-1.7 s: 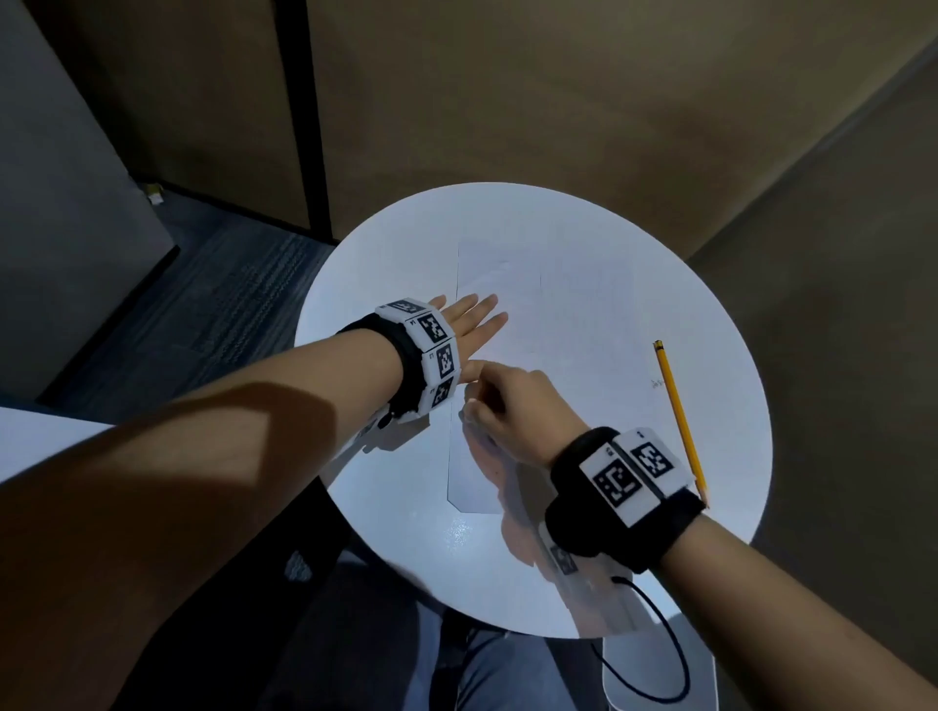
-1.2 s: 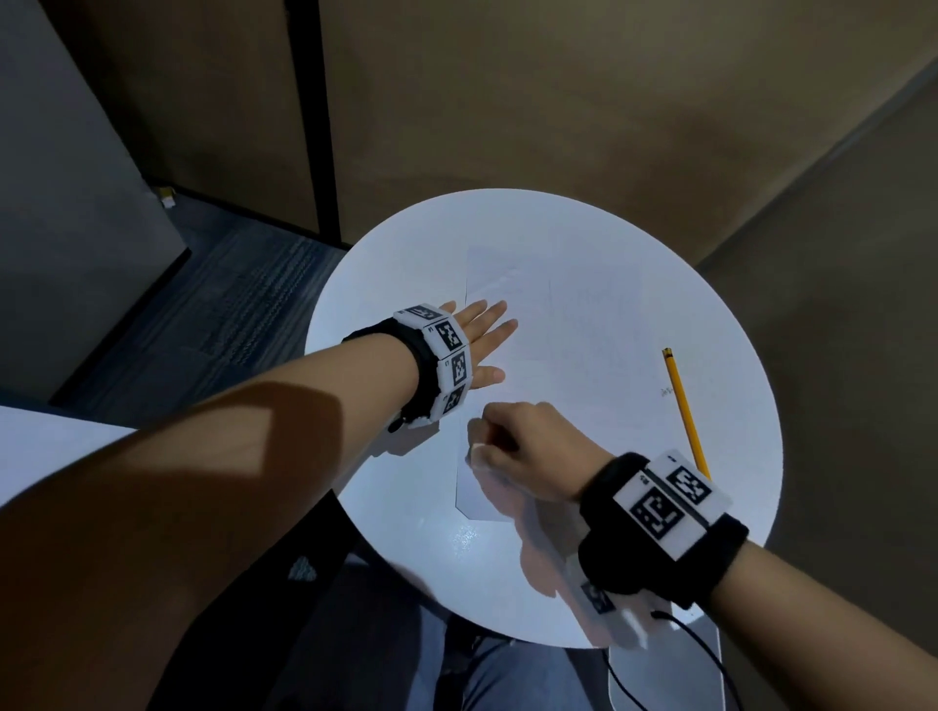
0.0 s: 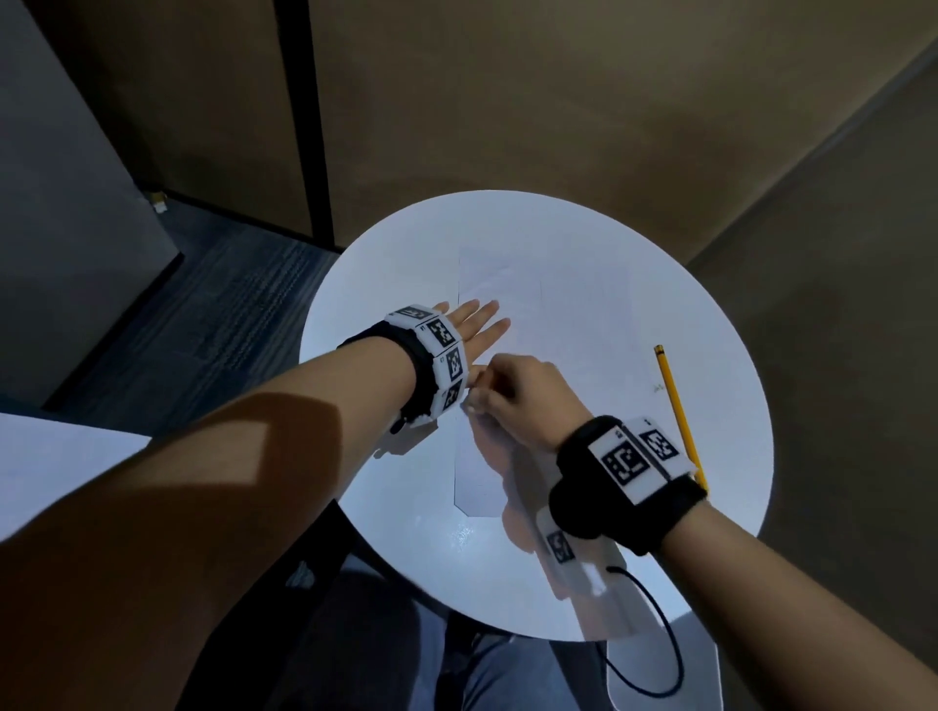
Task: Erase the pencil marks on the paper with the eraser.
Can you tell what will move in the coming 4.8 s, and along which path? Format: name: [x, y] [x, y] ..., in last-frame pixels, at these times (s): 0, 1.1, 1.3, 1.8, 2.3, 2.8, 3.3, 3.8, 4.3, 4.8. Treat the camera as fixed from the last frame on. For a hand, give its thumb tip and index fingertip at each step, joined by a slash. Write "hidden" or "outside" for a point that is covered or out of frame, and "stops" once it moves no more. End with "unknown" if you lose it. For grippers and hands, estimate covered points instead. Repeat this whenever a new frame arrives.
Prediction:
small white eraser: [466, 402] [469, 403] [461, 439] [457, 406] [505, 400] [480, 397] [468, 439] [461, 414] [493, 402] [494, 428]
left hand: [487, 370]/[502, 316] [488, 371]/[503, 316] [489, 371]/[504, 317] [470, 387]/[504, 316] [493, 369]/[505, 317] [489, 373]/[504, 317] [490, 371]/[504, 320] [468, 368]/[503, 316] [493, 369]/[504, 318] [493, 372]/[505, 319]
right hand: [471, 389]/[479, 399] [476, 390]/[487, 402] [464, 419]/[468, 428] [457, 387]/[458, 381] [501, 394]/[508, 390] [483, 385]/[497, 391] [473, 422]/[469, 425] [462, 399]/[466, 398] [493, 396]/[500, 395] [494, 416]/[514, 423]

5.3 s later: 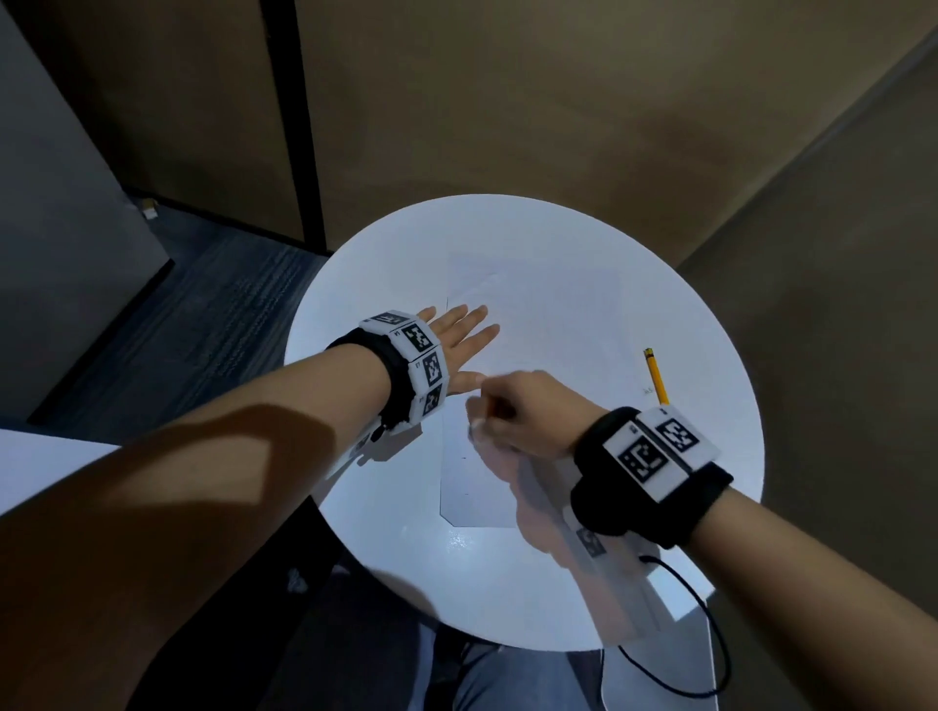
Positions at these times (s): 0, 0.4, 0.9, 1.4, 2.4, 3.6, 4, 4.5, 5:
small white eraser: [473, 430] [470, 409] [489, 442] [490, 415] [540, 394] [510, 448] [517, 427] [520, 411] [584, 395]
right hand: [474, 415]/[491, 419] [471, 394]/[486, 402] [487, 431]/[508, 435] [489, 404]/[506, 408] [537, 384]/[541, 391] [511, 433]/[527, 441] [514, 416]/[526, 422] [521, 394]/[523, 399] [589, 384]/[591, 391]

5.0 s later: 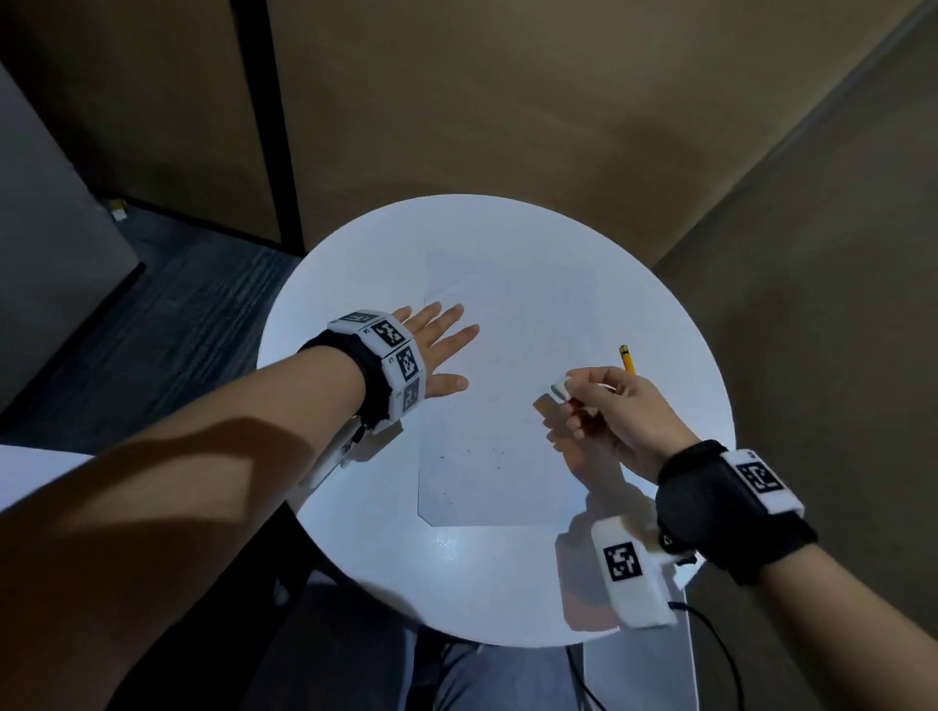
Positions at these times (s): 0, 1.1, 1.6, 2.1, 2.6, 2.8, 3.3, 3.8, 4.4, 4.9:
small white eraser: [560, 391] [487, 461] [462, 398] [452, 408] [459, 424] [461, 411] [466, 427] [441, 400] [436, 397] [422, 428]
left hand: [464, 381]/[473, 324] [465, 386]/[473, 323] [462, 367]/[476, 321] [460, 370]/[474, 323] [461, 369]/[475, 323] [462, 371]/[476, 324] [461, 369]/[474, 323] [458, 371]/[475, 324] [443, 366]/[474, 322] [455, 371]/[473, 324]
right hand: [564, 380]/[566, 387] [486, 447]/[504, 454] [462, 388]/[469, 396] [455, 390]/[464, 395] [461, 405]/[475, 412] [464, 398]/[473, 406] [469, 409]/[482, 417] [445, 383]/[450, 388] [442, 380]/[443, 381] [426, 403]/[433, 385]

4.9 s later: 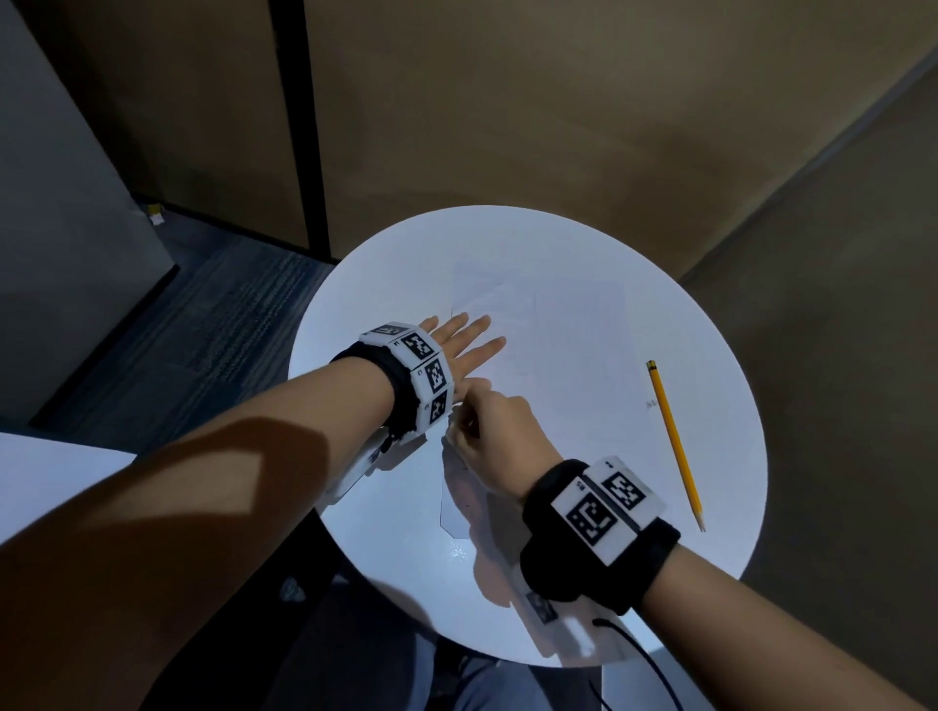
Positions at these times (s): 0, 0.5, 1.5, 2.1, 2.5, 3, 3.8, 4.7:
small white eraser: [447, 438] [453, 430] [491, 411] [513, 392] [511, 395] [516, 431] [531, 445] [516, 393]
right hand: [452, 413]/[459, 395] [457, 413]/[458, 412] [494, 394]/[502, 400] [510, 384]/[519, 387] [508, 382]/[521, 383] [513, 416]/[529, 424] [527, 429]/[545, 435] [511, 384]/[524, 386]

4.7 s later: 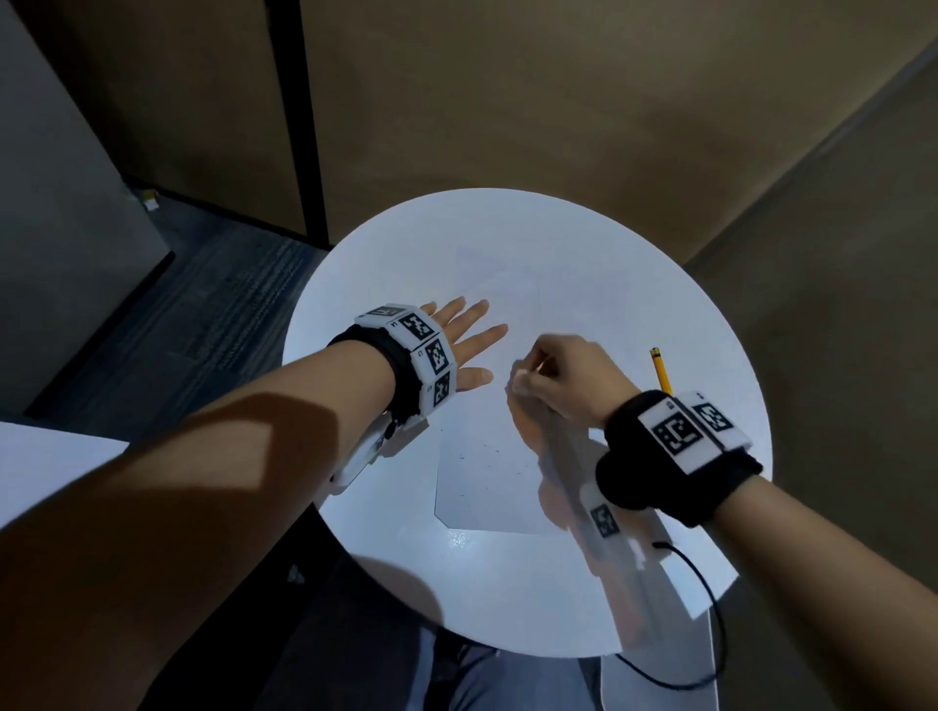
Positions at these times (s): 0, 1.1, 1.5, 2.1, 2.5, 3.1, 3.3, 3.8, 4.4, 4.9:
small white eraser: [516, 381] [499, 379] [492, 387] [546, 378] [536, 370] [495, 401] [495, 401] [489, 399] [549, 400] [543, 415]
white sheet of paper: [538, 380] [538, 380] [538, 380] [538, 380] [538, 380] [538, 380] [538, 380] [538, 380] [540, 382] [554, 399]
left hand: [486, 371]/[502, 320] [487, 371]/[503, 322] [487, 373]/[503, 323] [486, 373]/[504, 322] [485, 372]/[502, 323] [487, 373]/[503, 323] [486, 371]/[502, 321] [487, 372]/[503, 323] [488, 341]/[505, 309] [517, 368]/[501, 308]
right hand: [511, 372]/[524, 374] [496, 364]/[506, 367] [492, 372]/[502, 378] [544, 373]/[547, 374] [536, 363]/[543, 366] [498, 384]/[510, 394] [495, 385]/[504, 394] [490, 381]/[500, 388] [550, 395]/[552, 399] [539, 403]/[545, 407]

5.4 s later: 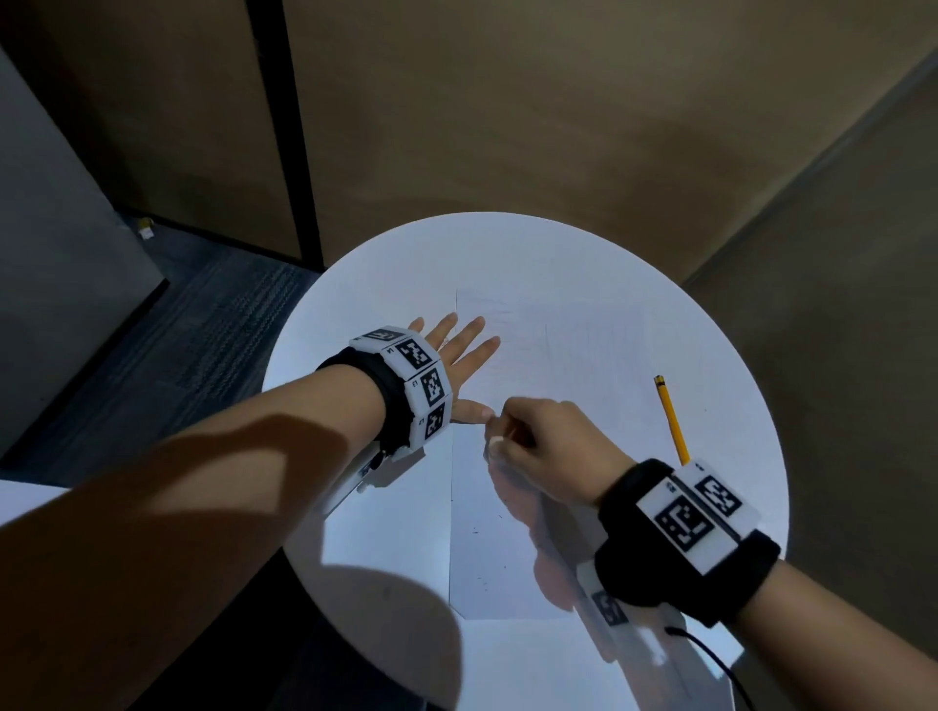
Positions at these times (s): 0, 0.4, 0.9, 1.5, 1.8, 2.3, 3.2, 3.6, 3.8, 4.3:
small white eraser: [492, 449] [496, 436] [491, 472] [481, 458] [479, 445] [465, 465] [467, 475] [497, 428] [478, 464] [469, 462]
right hand: [492, 426]/[506, 443] [496, 412]/[506, 427] [489, 449]/[505, 462] [486, 434]/[492, 450] [482, 421]/[487, 433] [468, 434]/[457, 450] [471, 466]/[472, 474] [491, 417]/[504, 422] [480, 447]/[497, 462] [471, 442]/[481, 453]

